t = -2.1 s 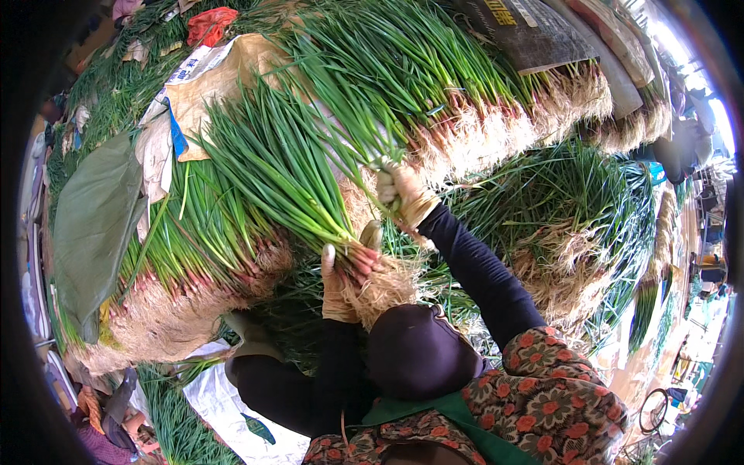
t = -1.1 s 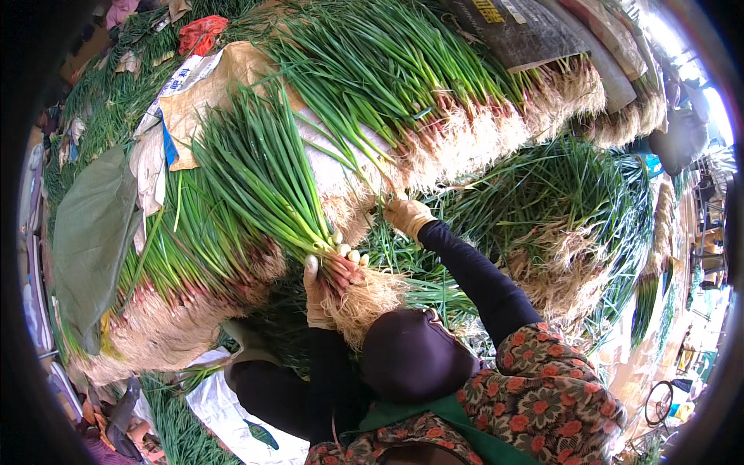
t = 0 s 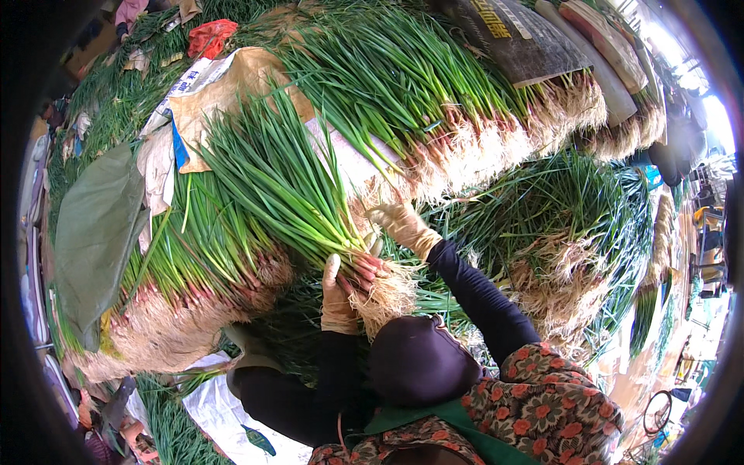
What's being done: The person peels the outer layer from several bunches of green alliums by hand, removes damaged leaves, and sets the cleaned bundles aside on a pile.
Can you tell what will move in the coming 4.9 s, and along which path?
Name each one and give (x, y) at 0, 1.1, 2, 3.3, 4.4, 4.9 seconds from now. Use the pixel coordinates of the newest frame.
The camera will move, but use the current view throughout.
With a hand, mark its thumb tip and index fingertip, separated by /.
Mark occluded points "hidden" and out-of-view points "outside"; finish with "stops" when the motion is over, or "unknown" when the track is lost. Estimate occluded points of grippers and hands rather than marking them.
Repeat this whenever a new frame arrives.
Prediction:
thick bunch of green onions: (305, 215) (297, 218) (301, 216) (290, 220) (276, 233) (273, 241)
left hand: (326, 257)/(357, 247) (319, 257)/(354, 245) (317, 263)/(349, 246) (302, 264)/(333, 248) (285, 271)/(312, 248) (276, 276)/(299, 251)
right hand: (371, 216)/(365, 211) (374, 226)/(371, 218) (408, 178)/(408, 164) (367, 244)/(358, 243) (280, 182)/(282, 176) (286, 179)/(286, 186)

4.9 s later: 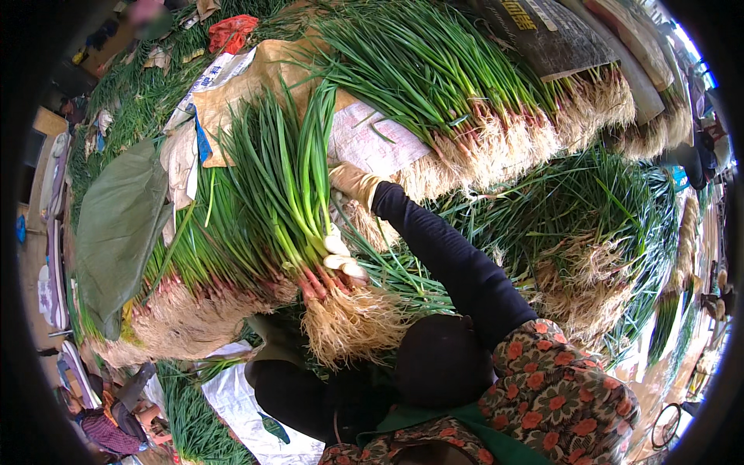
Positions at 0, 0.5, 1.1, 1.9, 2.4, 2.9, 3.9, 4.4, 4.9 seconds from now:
thick bunch of green onions: (302, 230) (283, 234) (332, 209) (315, 169) (212, 395) (160, 446) outside outside outside
loose green onion leaves: hidden (364, 195) (406, 195) hidden hidden hidden hidden hidden hidden
left hand: (304, 265)/(329, 241) (309, 257)/(334, 234) (324, 237)/(350, 216) (325, 146)/(352, 135) (170, 275)/(217, 215) (155, 435)/(157, 387) outside/(162, 424) outside outside
right hand: (317, 167)/(317, 174) (485, 261)/(490, 258) (424, 252)/(428, 248) (416, 208)/(401, 151) (496, 271)/(491, 258) (261, 312)/(252, 277) (230, 438)/(213, 431) outside (282, 243)/(290, 220)

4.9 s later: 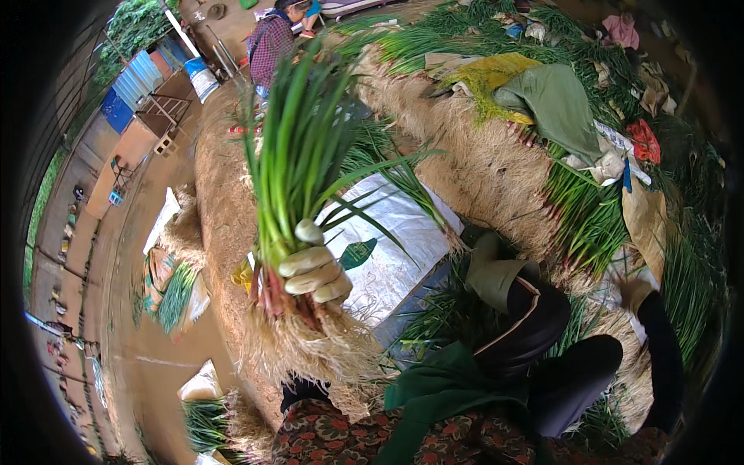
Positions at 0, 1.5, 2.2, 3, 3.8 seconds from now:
thick bunch of green onions: (296, 227) (333, 272) (385, 287) (537, 319) (537, 319)
left hand: (293, 237)/(342, 209) (361, 295)/(372, 295) (404, 256)/(403, 256) (616, 293)/(620, 292) (601, 332)/(599, 338)
right hand: (614, 273)/(624, 274) (680, 369)/(683, 359) (655, 380)/(650, 382) (611, 388)/(615, 381) (592, 350)/(591, 347)

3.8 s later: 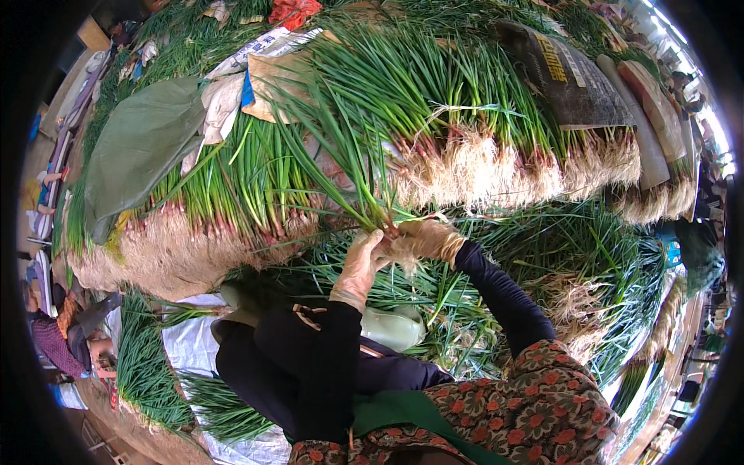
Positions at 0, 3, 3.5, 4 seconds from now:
small bunch of green onions: (355, 192) (321, 232) (353, 223) (347, 224)
left hand: (373, 229)/(381, 231) (359, 251)/(366, 245) (376, 250)/(394, 250) (371, 249)/(387, 250)
right hand: (388, 249)/(389, 240) (599, 237)/(598, 225) (408, 230)/(402, 229) (371, 235)/(363, 234)

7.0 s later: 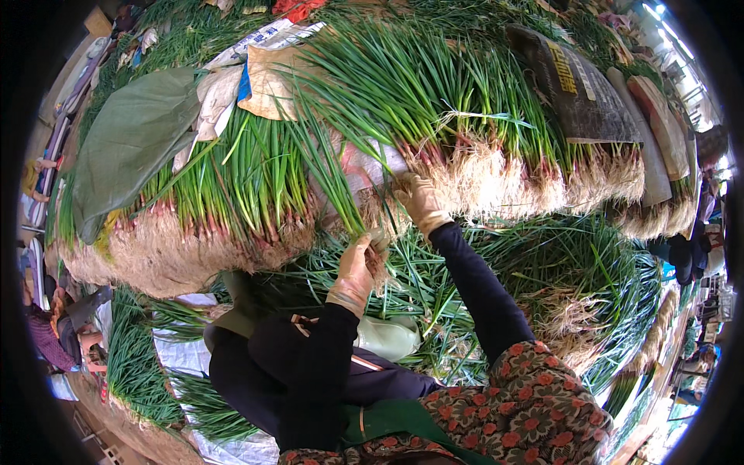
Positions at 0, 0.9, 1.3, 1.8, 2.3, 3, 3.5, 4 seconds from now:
small bunch of green onions: (339, 198) (332, 206) (354, 207) (332, 199) (320, 199) (334, 200) (315, 219) (329, 221)
thin green onion stalk: (378, 157) (632, 291) hidden hidden hidden hidden hidden hidden
left hand: (364, 232)/(373, 228) (352, 223)/(365, 221) (378, 239)/(392, 242) (360, 226)/(369, 221) (354, 223)/(362, 212) (364, 223)/(370, 230) (349, 235)/(362, 228) (361, 236)/(374, 232)
right hand: (400, 188)/(406, 179) (612, 314)/(620, 312) (402, 224)/(400, 213) (402, 150)/(413, 144) (406, 157)/(416, 154) (360, 210)/(362, 204) (390, 227)/(397, 218) (381, 213)/(379, 199)

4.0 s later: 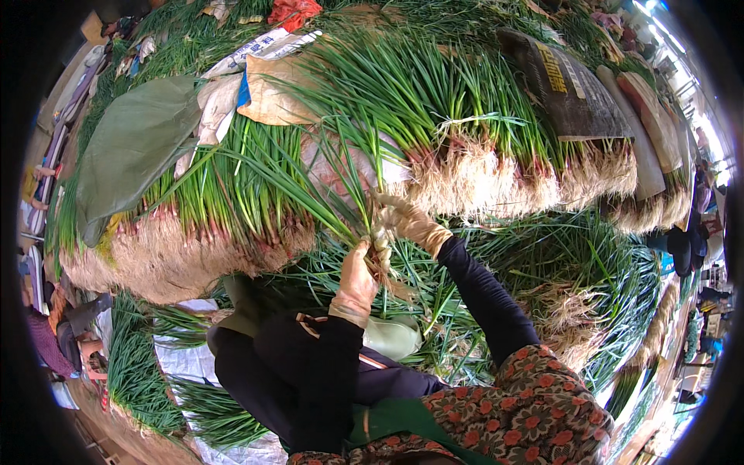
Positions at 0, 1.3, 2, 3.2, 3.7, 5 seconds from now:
small bunch of green onions: (335, 221) (350, 213) (389, 202) (341, 220) (349, 228) (329, 221)
handful of untrimmed green onions: hidden (395, 126) (395, 126) (382, 179) stops
left hand: (366, 235)/(378, 231) (363, 241)/(379, 242) (399, 231)/(405, 243) (373, 236)/(380, 227) (374, 248)/(381, 251) (334, 256)/(331, 257)
right hand: (385, 213)/(382, 201) (372, 218)/(366, 222) (420, 192)/(414, 192) (411, 208)/(411, 206) (379, 221)/(373, 219) (341, 247)/(342, 244)

